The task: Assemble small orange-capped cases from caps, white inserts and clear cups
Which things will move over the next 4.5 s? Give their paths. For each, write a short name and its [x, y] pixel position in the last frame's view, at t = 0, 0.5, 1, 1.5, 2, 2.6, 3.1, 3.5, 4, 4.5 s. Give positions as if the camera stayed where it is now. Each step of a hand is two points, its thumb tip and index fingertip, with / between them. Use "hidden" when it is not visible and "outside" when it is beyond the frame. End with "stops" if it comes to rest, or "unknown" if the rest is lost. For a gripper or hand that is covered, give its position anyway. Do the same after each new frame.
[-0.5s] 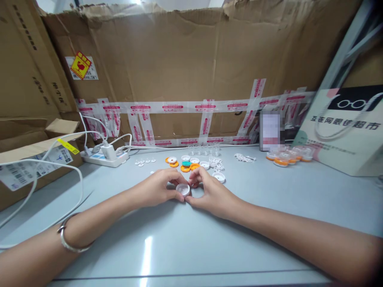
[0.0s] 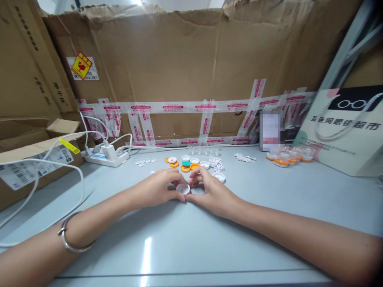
orange cap with white insert: [183, 190] [182, 189] [181, 187] [181, 183] [187, 179] [185, 182] [178, 189] [181, 191] [184, 193] [185, 194]
small white plastic piece: hidden hidden hidden hidden hidden hidden hidden hidden [244, 148] [229, 154]
left hand: [188, 199]/[186, 192] [188, 200]/[185, 192] [183, 193]/[184, 185] [183, 190]/[187, 181] [189, 187]/[191, 172] [190, 190]/[187, 180] [182, 194]/[184, 188] [182, 198]/[187, 192] [187, 202]/[191, 191] [175, 174]/[177, 170]
right hand: [186, 198]/[191, 180] [187, 197]/[191, 180] [189, 183]/[194, 171] [190, 176]/[190, 172] [194, 175]/[187, 173] [192, 178]/[186, 176] [209, 164]/[207, 167] [253, 157]/[251, 155] [248, 150]/[248, 151] [236, 156]/[234, 157]

